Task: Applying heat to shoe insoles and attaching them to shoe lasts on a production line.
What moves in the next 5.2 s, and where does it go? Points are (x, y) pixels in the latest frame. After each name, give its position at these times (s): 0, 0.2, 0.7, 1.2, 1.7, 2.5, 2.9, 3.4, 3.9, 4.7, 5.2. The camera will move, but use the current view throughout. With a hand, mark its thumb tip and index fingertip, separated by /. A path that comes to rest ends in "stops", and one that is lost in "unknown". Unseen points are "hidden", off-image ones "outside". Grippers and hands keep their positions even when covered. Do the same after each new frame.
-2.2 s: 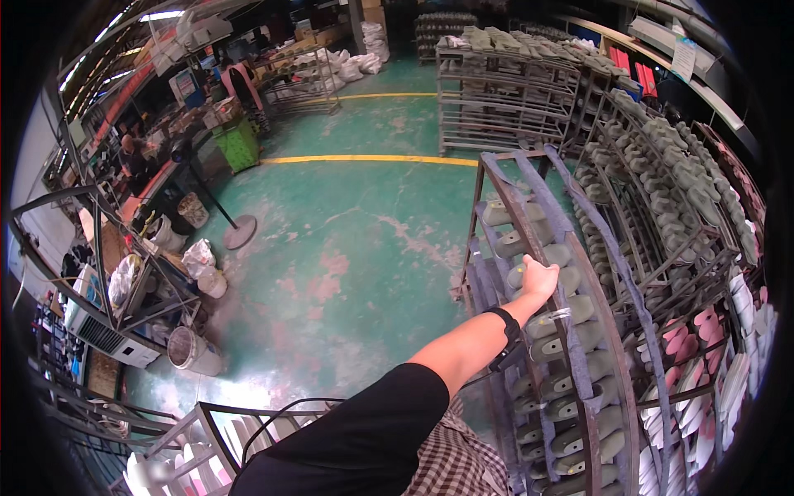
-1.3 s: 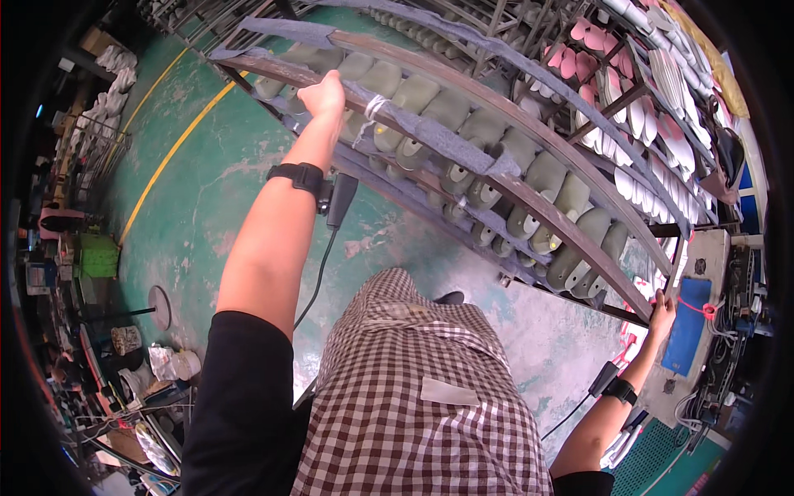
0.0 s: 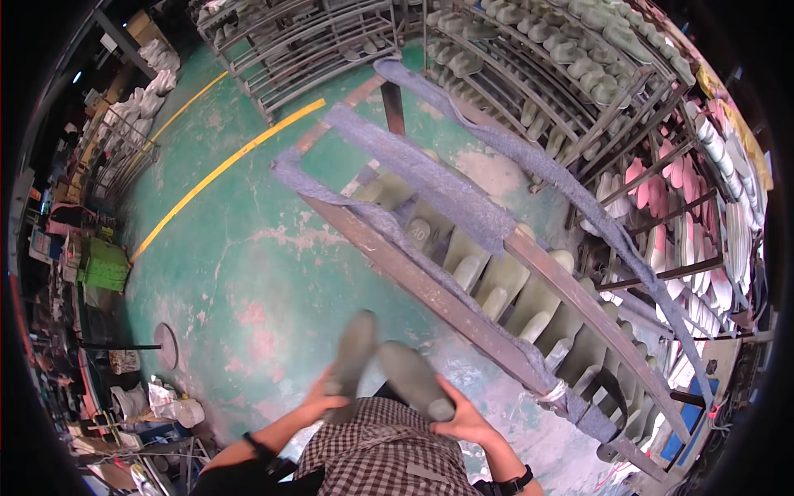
green shoe last: (351, 362) (261, 288) (375, 177) (364, 170) stops
green shoe last: (416, 379) (360, 339) (444, 202) stops
green shoe last: hidden hidden hidden hidden (477, 451) (510, 275) stops
green shoe last: hidden hidden hidden hidden (512, 490) (560, 311) stops
green shoe last marked 40: hidden hidden hidden hidden hidden hidden hidden (504, 464) (621, 365) (620, 355) (620, 355)
green shoe last marked 40: hidden hidden hidden hidden hidden hidden hidden (527, 482) (638, 389) (633, 373) (633, 373)
left hand: (349, 400)/(340, 363) (282, 367)/(246, 291) (340, 221)/(331, 170) (466, 362)/(477, 343) (441, 467)/(467, 426) (460, 448)/(483, 438) (514, 378)/(513, 355) (474, 479)/(488, 442) (587, 405)/(584, 321) (534, 408)/(537, 382) (519, 487)/(525, 459)
right hand: (433, 425)/(442, 375) (388, 421)/(416, 336) (407, 372)/(436, 328) (503, 371)/(509, 365) outside/(520, 485) (511, 443)/(522, 434) (552, 393)/(557, 386) outside/(533, 476) (612, 417)/(642, 376) (568, 409)/(575, 403) outside

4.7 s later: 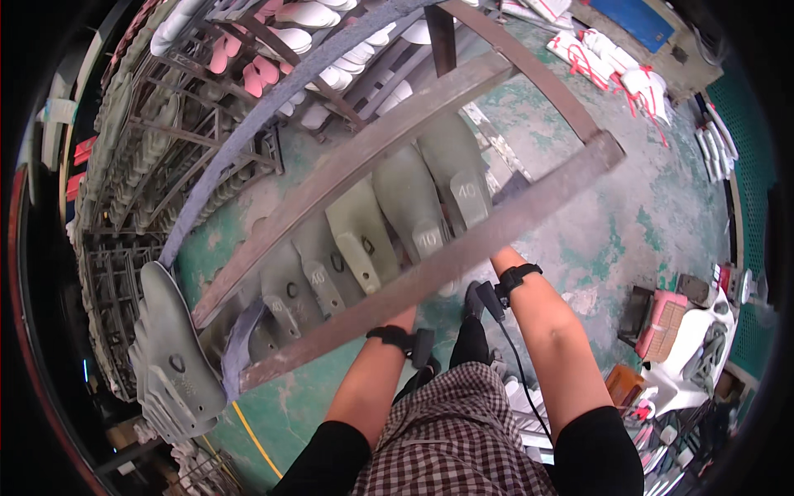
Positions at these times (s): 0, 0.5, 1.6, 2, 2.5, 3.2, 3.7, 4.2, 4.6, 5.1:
metal rack with cloth-wrapped rails: (366, 229) (366, 229) (316, 228) (298, 256) (338, 233) (420, 221) (516, 149) (606, 112) (660, 127) (699, 170)
green shoe last: (152, 404) (152, 404) (152, 404) (160, 405) (148, 390) (177, 405) hidden hidden hidden hidden
green shoe last: (152, 390) (152, 390) (152, 390) (157, 393) (156, 381) (208, 409) (321, 342) (652, 96) (718, 75) (745, 116)
green shoe last: (160, 389) (160, 389) (160, 389) (173, 386) (165, 369) (245, 407) (390, 305) (649, 82) (707, 85) (737, 124)
green shoe last: (167, 375) (167, 375) (167, 375) (174, 379) (174, 365) (280, 434) (666, 335) hidden hidden hidden
green shoe last marked 40: (159, 366) (159, 366) (159, 366) (176, 373) (182, 353) (333, 417) (686, 262) (756, 146) hidden hidden
green shoe last marked 40: (177, 347) (177, 347) (177, 347) (186, 349) (195, 327) (396, 370) (700, 211) (753, 142) hidden hidden
light green shoe last with yellow dot: hidden (435, 369) (184, 368) (187, 364) (241, 284) (549, 330) (742, 202) hidden hidden hidden
light green shoe last with yellow dot: hidden (550, 341) (192, 379) (182, 393) (286, 254) (653, 299) (761, 197) hidden hidden hidden
left hand: (430, 279)/(404, 261) (410, 411)/(423, 358) (188, 389)/(154, 380) (160, 418)/(159, 411) (183, 397)/(180, 387) (244, 359)/(245, 341) (446, 237)/(435, 218) (653, 121)/(634, 118) (699, 107)/(683, 104) (716, 108)/(702, 105)
right hand: (455, 231)/(458, 213) (584, 367)/(561, 315) (540, 95)/(594, 78) (473, 138)/(474, 148) (419, 205)/(442, 202) (675, 224)/(678, 225) (739, 172)/(739, 175) unknown

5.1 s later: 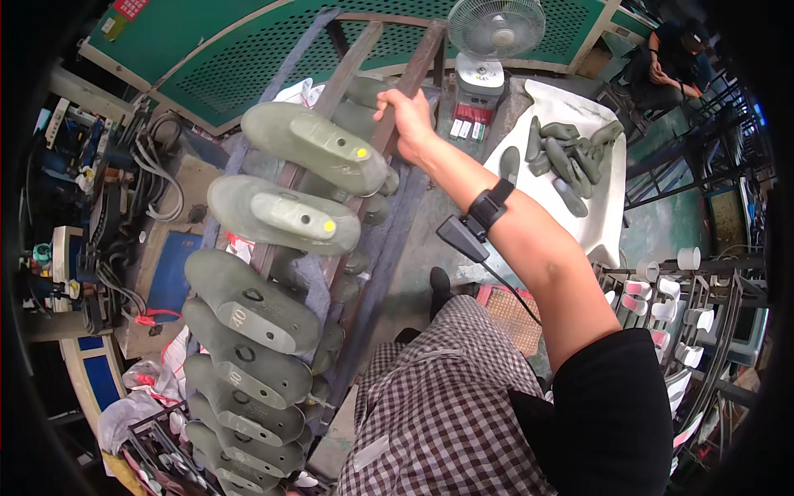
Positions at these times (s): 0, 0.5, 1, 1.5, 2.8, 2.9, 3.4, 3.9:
metal rack with cloth-wrapped rails: (316, 260) (353, 228) (336, 223) stops
green shoe last: (226, 480) (231, 443) (225, 437) hidden hidden hidden hidden hidden
green shoe last: (236, 463) (231, 411) (234, 410) hidden hidden hidden hidden hidden
green shoe last: (244, 438) (257, 380) (237, 377) hidden hidden hidden hidden hidden
green shoe last: (244, 402) (285, 302) (363, 246) (363, 246) hidden hidden hidden hidden
green shoe last marked 40: (247, 355) (307, 248) (333, 225) (333, 225) hidden hidden hidden hidden
green shoe last marked 40: (253, 301) (330, 188) (360, 177) (360, 177) hidden hidden hidden hidden
light green shoe last with yellow dot: (284, 215) (389, 108) (426, 100) (426, 100) hidden hidden hidden hidden
light green shoe last with yellow dot: (315, 148) (424, 65) (441, 64) (441, 64) hidden hidden hidden hidden
dark green shoe last: (509, 167) (509, 167) (509, 167) (509, 167) (404, 305) (355, 339) (327, 361) hidden
left hand: (243, 432)/(248, 422) (239, 433)/(243, 423) (345, 406)/(343, 397) (475, 296)/(464, 304) (404, 304)/(380, 295) (357, 332)/(330, 335) (379, 308)/(371, 302) (511, 246)/(510, 242)
right hand: (382, 91)/(391, 87) (476, 48)/(479, 50) (544, 209)/(540, 206) (607, 320)/(595, 321) (523, 287)/(522, 284) (527, 270)/(528, 267) (539, 272)/(537, 262) (583, 261)/(587, 256)

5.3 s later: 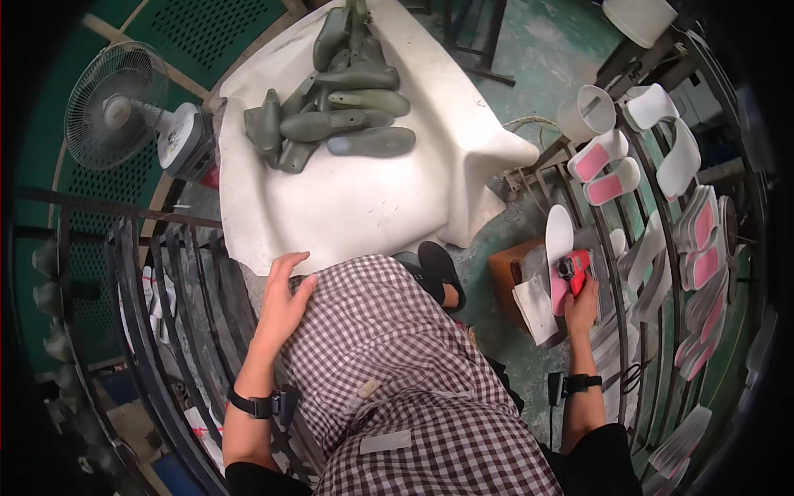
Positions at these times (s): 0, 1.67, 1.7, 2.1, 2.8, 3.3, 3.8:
red staple gun: (576, 272) hidden hidden (577, 306) stops
white and pink insole: (558, 254) (570, 240) (573, 235) (497, 283) (417, 266) (543, 228) (647, 214)
left hand: (314, 281)/(306, 258) (317, 276)/(314, 267) (315, 276)/(312, 267) (461, 288)/(464, 253) (407, 274)/(412, 247) (363, 263)/(363, 227) (373, 267)/(370, 240)
right hand: (574, 295)/(588, 273) (568, 211)/(578, 212) (575, 207)/(584, 208) (550, 214)/(528, 202) (438, 316)/(442, 299) (511, 271)/(519, 258) (591, 241)/(598, 232)

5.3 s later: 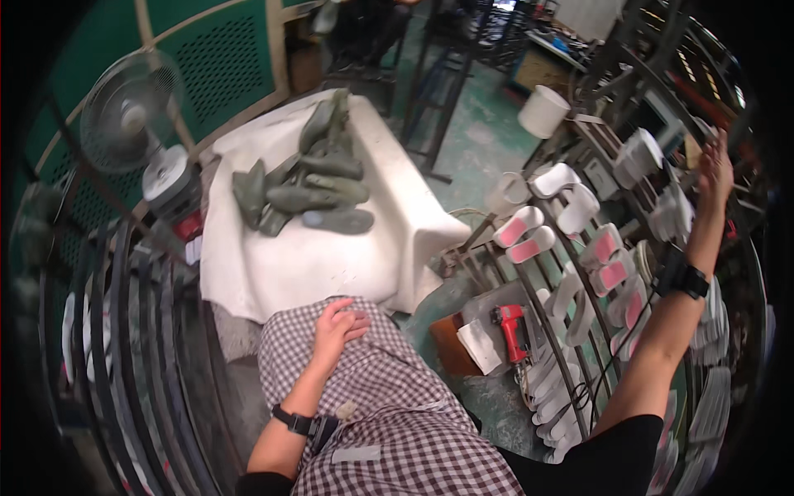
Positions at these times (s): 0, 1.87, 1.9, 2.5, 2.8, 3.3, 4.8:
gray-green shoe last: hidden (318, 339) (319, 339) (313, 341) (317, 346) (323, 357) (328, 356)
white insole: hidden (660, 191) (660, 191) (658, 190) (675, 165) (327, 333) (336, 343)
left hand: (347, 315)/(345, 302) (299, 321)/(304, 314) (299, 319)/(308, 312) (294, 317)/(283, 301) (306, 320)/(273, 291) (319, 321)/(288, 292) (343, 343)/(330, 314)
right hand: (710, 129)/(704, 127) (346, 317)/(349, 275) (361, 305)/(364, 261) (660, 177)/(657, 181) (659, 195)/(667, 182) (346, 379)/(338, 339) (369, 403)/(352, 366)

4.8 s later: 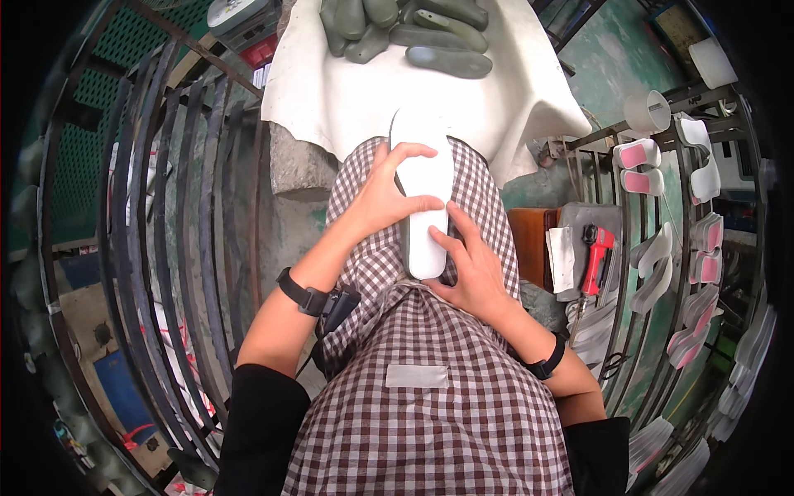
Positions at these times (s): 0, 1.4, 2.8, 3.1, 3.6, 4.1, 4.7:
red staple gun: (595, 258) (483, 222) hidden hidden hidden hidden (658, 293)
gray-green shoe last: (407, 205) (402, 211) (174, 366) (176, 410) hidden hidden hidden
green shoe last with bluish heel: (449, 62) (449, 62) (449, 62) (449, 62) (453, 64) (448, 69) (415, 210)
left hand: (432, 195)/(428, 154) (428, 220)/(419, 137) (168, 369)/(163, 360) (158, 413)/(161, 401) (279, 208)/(240, 174) (381, 172)/(363, 126) (414, 196)/(403, 154)
right hand: (431, 280)/(433, 228) (500, 237)/(485, 208) (253, 387)/(177, 365) (294, 197)/(257, 161) (447, 81)/(453, 54) (458, 82)/(466, 70) (654, 72)/(668, 52)

